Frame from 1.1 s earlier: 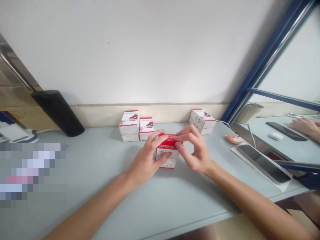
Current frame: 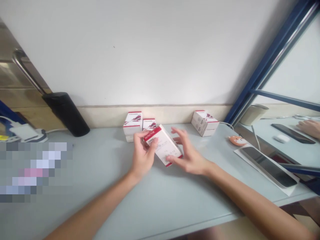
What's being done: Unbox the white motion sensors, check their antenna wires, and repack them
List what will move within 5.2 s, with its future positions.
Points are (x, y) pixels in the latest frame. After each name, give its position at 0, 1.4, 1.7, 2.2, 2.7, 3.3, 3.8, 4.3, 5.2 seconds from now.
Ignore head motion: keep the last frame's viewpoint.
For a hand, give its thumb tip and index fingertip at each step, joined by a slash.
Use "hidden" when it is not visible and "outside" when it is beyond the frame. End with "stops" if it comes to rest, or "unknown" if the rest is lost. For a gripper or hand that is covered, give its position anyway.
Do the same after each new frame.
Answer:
red and white detector box: (162, 145) (149, 121) stops
red and white detector box: (206, 119) (206, 119) (204, 119) (173, 131) (165, 145) (171, 144) (171, 145) (173, 147) (162, 138)
left hand: (155, 140)/(149, 135) (123, 126)/(125, 124) (136, 134)/(130, 124) (157, 139)/(151, 128) (164, 149)/(158, 129) (166, 154)/(172, 151) (165, 151)/(169, 141) (166, 153)/(170, 148) (154, 144)/(163, 143)
right hand: (168, 159)/(171, 129) (178, 124)/(173, 115) (202, 119)/(208, 116) (181, 125)/(173, 131) (173, 136)/(167, 130) (172, 133)/(171, 137) (174, 145)/(167, 141) (173, 147)/(175, 144) (177, 137)/(174, 134)

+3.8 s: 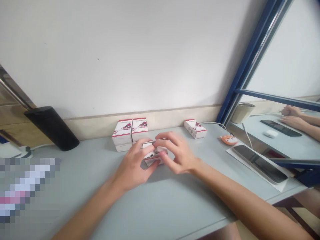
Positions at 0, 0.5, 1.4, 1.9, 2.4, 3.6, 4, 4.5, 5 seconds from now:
red and white detector box: (154, 154) (157, 156) (148, 147) (148, 148) (148, 148) (152, 147) (150, 148) (153, 151) (160, 147)
white mounting bracket plate: hidden hidden (160, 142) (168, 146) hidden (168, 148) (168, 148) (168, 148) hidden
left hand: (156, 159)/(157, 148) (156, 160)/(159, 156) (144, 152)/(152, 151) (144, 153)/(152, 152) (147, 153)/(152, 150) (145, 153)/(151, 150) (147, 153)/(153, 150) (151, 157)/(160, 155) (159, 156)/(162, 141)
right hand: (162, 152)/(154, 148) (162, 154)/(164, 150) (165, 143)/(163, 141) (172, 142)/(168, 139) (159, 154)/(155, 148) (178, 138)/(178, 140) (159, 145)/(159, 147) (155, 147)/(153, 146) (168, 134)/(169, 138)

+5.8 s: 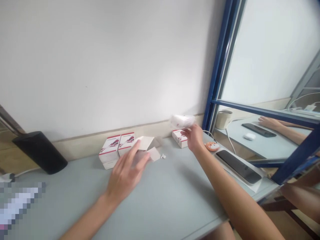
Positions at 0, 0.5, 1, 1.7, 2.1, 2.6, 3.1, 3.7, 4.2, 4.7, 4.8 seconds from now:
red and white detector box: (146, 150) (151, 144) stops
white motion sensor: (182, 122) (176, 128) (140, 162) (142, 168) (140, 172) (142, 173) (141, 174) (137, 171) (138, 174) (140, 176) (141, 179)
clear plastic bag: (182, 122) (176, 128) (142, 157) (146, 153) (153, 133) (149, 141) stops
left hand: (142, 159)/(149, 154) (163, 149)/(166, 142) (136, 161)/(143, 158) (136, 170)/(145, 168) (137, 173)/(141, 169) (138, 175)/(142, 170) (132, 168)/(143, 163) (133, 168)/(139, 162) (134, 168)/(139, 167) (134, 172)/(145, 162) (135, 173)/(143, 162)
right hand: (188, 122)/(188, 123) (186, 125)/(187, 127) (151, 145)/(149, 147) (146, 137)/(150, 137) (152, 122)/(156, 122) (149, 137)/(148, 139) (144, 149)/(144, 155) (145, 152)/(142, 159) (158, 132)/(154, 138) (159, 137)/(157, 143) (158, 138)/(156, 144)

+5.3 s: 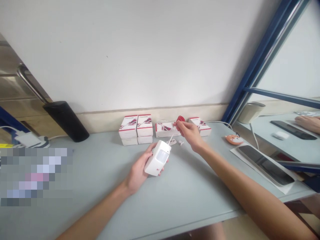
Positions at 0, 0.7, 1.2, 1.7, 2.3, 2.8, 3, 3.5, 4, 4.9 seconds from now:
white motion sensor: (158, 158) (156, 157) (162, 160) (157, 160) (156, 161) (155, 161) (154, 159) (151, 157) stops
left hand: (153, 152)/(161, 145) (152, 154)/(158, 144) (157, 151)/(167, 149) (154, 151)/(165, 151) (154, 153)/(164, 151) (152, 152)/(162, 151) (151, 151)/(160, 149) (148, 147)/(157, 149) (147, 146)/(154, 146) (147, 147)/(156, 148)

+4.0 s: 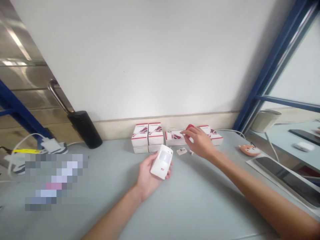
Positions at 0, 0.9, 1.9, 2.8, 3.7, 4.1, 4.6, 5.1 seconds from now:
white motion sensor: (162, 162) (163, 164) (163, 162) (165, 162) (160, 159) (163, 159) (167, 151) (169, 151)
clear plastic bag: (175, 134) (180, 138) (175, 138) (175, 139) (168, 137) (170, 141) (169, 141) (169, 143)
left hand: (160, 154)/(166, 154) (160, 155)/(169, 156) (159, 153)/(170, 148) (162, 156)/(167, 145) (158, 153)/(162, 151) (160, 152)/(162, 150) (163, 157)/(158, 142) (167, 160)/(166, 152)
right hand: (186, 135)/(180, 134) (193, 136)/(191, 137) (188, 141)/(184, 142) (180, 147)/(174, 148) (174, 147)/(172, 150) (172, 150)/(166, 156) (173, 151)/(173, 150) (173, 158)/(174, 155)

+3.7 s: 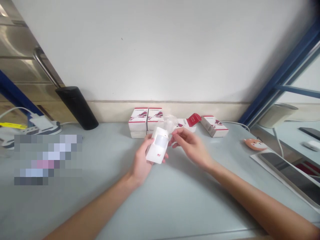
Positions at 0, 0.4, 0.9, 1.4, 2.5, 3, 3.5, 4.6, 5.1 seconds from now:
white motion sensor: (158, 145) (161, 146) (166, 138) (168, 138) (168, 140) (160, 138) (159, 135) (167, 139) (168, 143)
clear plastic bag: (168, 123) (171, 127) (169, 128) (169, 131) (168, 138) (160, 138) (159, 135) (168, 138) (169, 143)
left hand: (156, 139)/(161, 137) (158, 138)/(161, 137) (161, 144)/(157, 128) (166, 148)/(165, 139) (170, 153)/(167, 138) (163, 137)/(161, 135) (152, 128)/(156, 125) (160, 147)/(164, 128) (171, 147)/(166, 136)
right hand: (174, 134)/(172, 137) (172, 137)/(164, 143) (173, 138)/(173, 138) (172, 145)/(173, 143) (169, 154)/(169, 146) (170, 150)/(167, 143) (177, 132)/(175, 130) (180, 132)/(184, 138) (179, 129)/(183, 136)

